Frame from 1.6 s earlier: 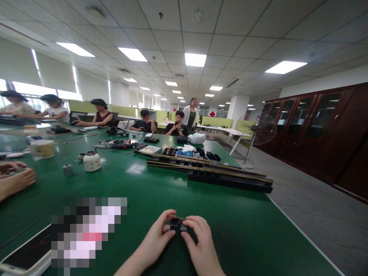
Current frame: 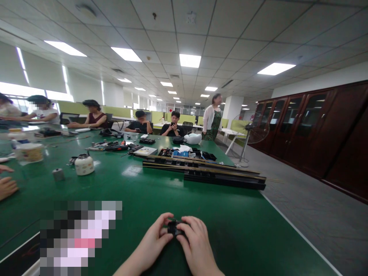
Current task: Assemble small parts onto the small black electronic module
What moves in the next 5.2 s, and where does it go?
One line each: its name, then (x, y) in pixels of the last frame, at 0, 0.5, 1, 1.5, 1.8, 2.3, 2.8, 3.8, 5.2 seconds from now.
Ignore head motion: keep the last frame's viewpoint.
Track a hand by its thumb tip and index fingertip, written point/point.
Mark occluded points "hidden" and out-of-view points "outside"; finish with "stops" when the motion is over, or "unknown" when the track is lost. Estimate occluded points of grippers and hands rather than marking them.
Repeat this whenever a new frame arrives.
left hand: (170, 236)/(173, 217) (172, 238)/(173, 219) (173, 234)/(173, 214) (170, 232)/(171, 211) (168, 235)/(173, 215) (167, 239)/(173, 221) (168, 241)/(174, 225) (165, 236)/(173, 220) (165, 239)/(175, 223)
right hand: (181, 236)/(177, 230) (181, 238)/(177, 231) (184, 238)/(178, 223) (184, 236)/(182, 219) (184, 237)/(181, 220) (184, 241)/(179, 226) (181, 242)/(176, 235) (187, 228)/(184, 222) (179, 238)/(175, 230)

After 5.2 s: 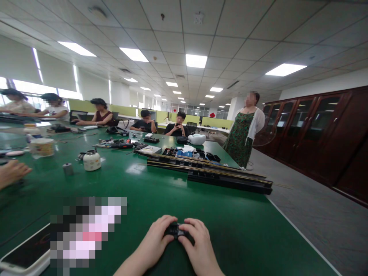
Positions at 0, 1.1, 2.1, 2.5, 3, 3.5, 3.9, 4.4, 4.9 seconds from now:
left hand: (168, 237)/(178, 222) (170, 236)/(178, 221) (169, 236)/(177, 221) (170, 236)/(178, 222) (169, 238)/(177, 220) (171, 234)/(177, 218) (174, 231)/(177, 211) (174, 235)/(179, 214) (169, 237)/(177, 216)

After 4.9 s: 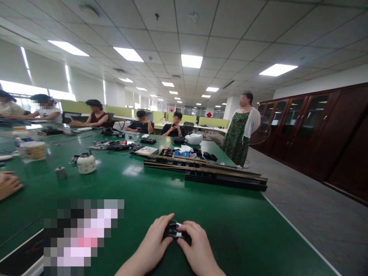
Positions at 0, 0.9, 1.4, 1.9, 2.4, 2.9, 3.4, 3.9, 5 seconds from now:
tiny dark component: hidden hidden (207, 217) (194, 222) hidden hidden hidden hidden hidden
left hand: (167, 238)/(175, 217) (167, 237)/(175, 222) (167, 237)/(175, 221) (167, 237)/(176, 221) (167, 237)/(176, 222) (167, 237)/(176, 222) (167, 238)/(176, 222) (167, 237)/(176, 222) (174, 231)/(173, 210)
right hand: (182, 240)/(177, 231) (185, 233)/(182, 227) (206, 219)/(205, 211) (194, 225)/(193, 218) (179, 236)/(176, 229) (180, 238)/(175, 231) (181, 239)/(175, 233) (180, 240)/(175, 231) (184, 236)/(183, 217)

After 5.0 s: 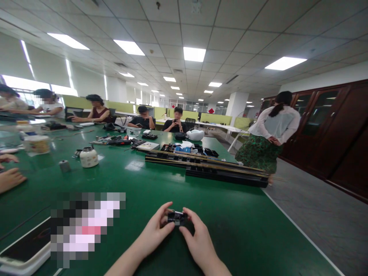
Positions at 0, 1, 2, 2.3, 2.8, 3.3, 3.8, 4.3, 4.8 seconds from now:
tiny dark component: hidden hidden hidden hidden hidden hidden (190, 213) (210, 208) (195, 211)
right hand: (183, 228)/(183, 210) (184, 224)/(183, 209) (182, 226)/(179, 213) (180, 225)/(177, 220) (180, 225)/(177, 220) (181, 225)/(179, 219) (191, 217)/(190, 210) (209, 211)/(209, 203) (195, 214)/(195, 208)

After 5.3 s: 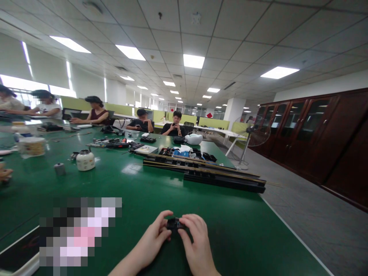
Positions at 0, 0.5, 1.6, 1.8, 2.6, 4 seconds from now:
right hand: (181, 230)/(178, 223) (178, 237)/(175, 227) (180, 239)/(177, 220) (181, 237)/(178, 221) (182, 234)/(177, 224) (180, 233)/(175, 227)

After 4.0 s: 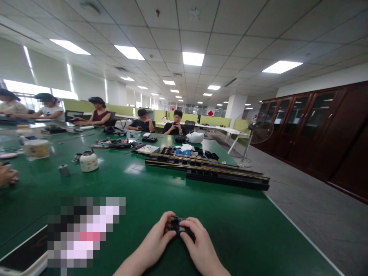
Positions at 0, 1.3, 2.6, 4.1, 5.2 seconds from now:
right hand: (184, 231)/(179, 226) (183, 238)/(179, 229) (202, 217)/(202, 209) (185, 233)/(180, 226) (187, 234)/(178, 227)

